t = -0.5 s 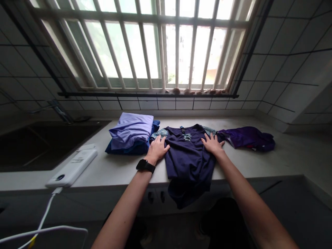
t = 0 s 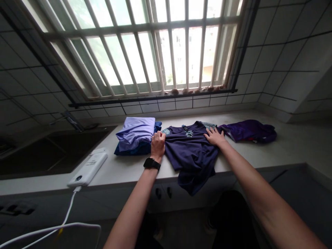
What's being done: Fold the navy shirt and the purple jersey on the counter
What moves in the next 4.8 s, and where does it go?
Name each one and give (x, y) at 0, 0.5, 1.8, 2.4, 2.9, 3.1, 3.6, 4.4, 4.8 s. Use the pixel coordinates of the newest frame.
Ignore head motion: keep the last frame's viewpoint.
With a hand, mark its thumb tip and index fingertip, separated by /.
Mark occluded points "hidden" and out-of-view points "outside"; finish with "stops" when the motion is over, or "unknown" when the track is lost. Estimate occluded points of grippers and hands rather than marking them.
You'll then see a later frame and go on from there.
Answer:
navy shirt with patterned shoulders: (191, 151) (192, 151) (198, 153) (193, 166) (189, 159) stops
left hand: (159, 140)/(166, 139) (168, 150)/(170, 149) (188, 173)/(190, 174) (163, 152)/(166, 151) (172, 146)/(171, 143) (172, 142)/(168, 140) (172, 143)/(170, 138) stops
right hand: (205, 133)/(207, 128) (209, 177)/(203, 161) (227, 162)/(225, 163) (237, 167)/(227, 163) (201, 142)/(202, 136) (204, 136)/(203, 132) (193, 133)/(191, 130) (225, 129)/(229, 125) (222, 130)/(221, 127)

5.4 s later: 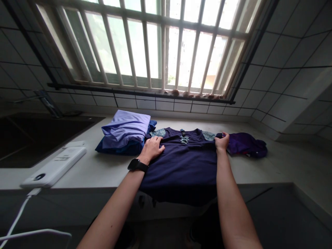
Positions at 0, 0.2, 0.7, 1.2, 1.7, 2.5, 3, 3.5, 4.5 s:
navy shirt with patterned shoulders: (183, 163) (182, 164) (178, 164) (179, 162) (180, 163) (185, 165) (184, 170) (183, 166) (186, 165)
left hand: (163, 145)/(163, 140) (161, 144)/(161, 143) (162, 143)/(158, 143) (162, 143)/(157, 142) (163, 143)/(160, 141) (176, 161)/(177, 153) (167, 156)/(164, 152) (170, 144)/(169, 137) (171, 147)/(173, 142)
right hand: (217, 138)/(223, 132) (224, 139)/(228, 132) (182, 139)/(180, 136) (200, 136)/(202, 132) (195, 140)/(194, 133) (179, 138)/(182, 134) (184, 145)/(183, 143) (190, 138)/(194, 134) (216, 139)/(219, 140)

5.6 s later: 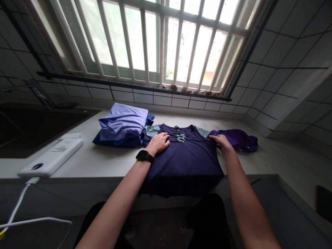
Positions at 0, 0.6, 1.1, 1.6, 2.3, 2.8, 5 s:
navy shirt with patterned shoulders: (182, 158) (181, 158) (182, 158) (180, 159) (178, 160) (178, 160) (175, 154)
left hand: (168, 141)/(170, 137) (168, 141)/(170, 137) (168, 141)/(170, 137) (168, 141)/(170, 138) (153, 133)/(153, 132) (167, 136)/(168, 131) (162, 118)/(164, 116)
right hand: (209, 136)/(211, 137) (208, 138)/(209, 135) (202, 143)/(195, 143) (188, 143)/(188, 139) (188, 141)/(187, 138) (188, 141)/(187, 138) unknown

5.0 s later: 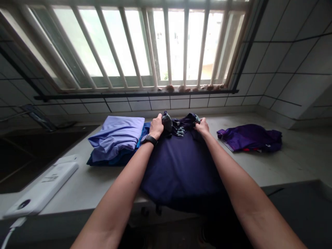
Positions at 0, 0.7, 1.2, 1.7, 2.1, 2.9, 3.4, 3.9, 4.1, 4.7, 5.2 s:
left hand: (162, 123)/(164, 120) (162, 130)/(165, 130) (168, 143)/(168, 141) (160, 156)/(159, 156) (153, 158)/(148, 161) (153, 177)/(146, 169) (145, 170)/(133, 170) (147, 164)/(141, 163) (162, 156)/(163, 153) (160, 134)/(156, 135) (162, 137)/(160, 138)

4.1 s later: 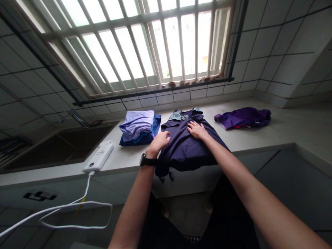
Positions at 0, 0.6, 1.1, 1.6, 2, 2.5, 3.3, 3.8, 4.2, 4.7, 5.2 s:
navy shirt with patterned shoulders: (188, 143) (184, 146) (185, 148) (182, 148) (182, 149) (184, 141) (184, 141) (184, 144) (187, 146) (186, 146) (182, 145)
left hand: (169, 136)/(170, 135) (167, 122)/(164, 124) (168, 124)/(167, 126) (166, 126)/(168, 122) (170, 120)/(170, 124) (168, 111)/(170, 111) (161, 139)/(167, 137) (158, 159)/(168, 158) (173, 147)/(171, 139) (174, 149)/(168, 142) (181, 157)/(174, 153)
right hand: (188, 128)/(187, 124) (193, 114)/(195, 116) (197, 117)/(201, 114) (194, 116)/(191, 117) (187, 119)/(188, 122) (189, 105)/(187, 103) (210, 135)/(204, 135) (218, 153)/(211, 152) (198, 135)/(203, 128) (198, 135)/(203, 128) (190, 129)/(188, 124)

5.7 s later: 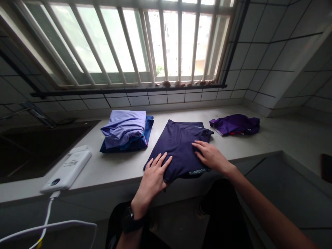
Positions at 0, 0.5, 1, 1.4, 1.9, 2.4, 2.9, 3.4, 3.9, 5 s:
navy shirt with patterned shoulders: (181, 147) (182, 149) (183, 151) (180, 143) (175, 143) (174, 144) (177, 150) (177, 152) (180, 140) (156, 117)
left hand: (167, 178)/(172, 157) (160, 178)/(173, 162) (154, 174)/(165, 172) (157, 136)/(154, 136) (169, 149)/(167, 141) (170, 151)/(167, 143) (187, 163)/(175, 153) (156, 164)/(164, 161) (176, 141)/(174, 134) (148, 116)/(145, 112)
right hand: (194, 152)/(189, 145) (197, 169)/(191, 155) (201, 169)/(189, 167) (201, 131)/(192, 125) (182, 142)/(179, 136) (183, 141)/(180, 135) (189, 137)/(179, 134) (194, 163)/(183, 160) (184, 139)/(184, 133) (162, 105)/(165, 91)

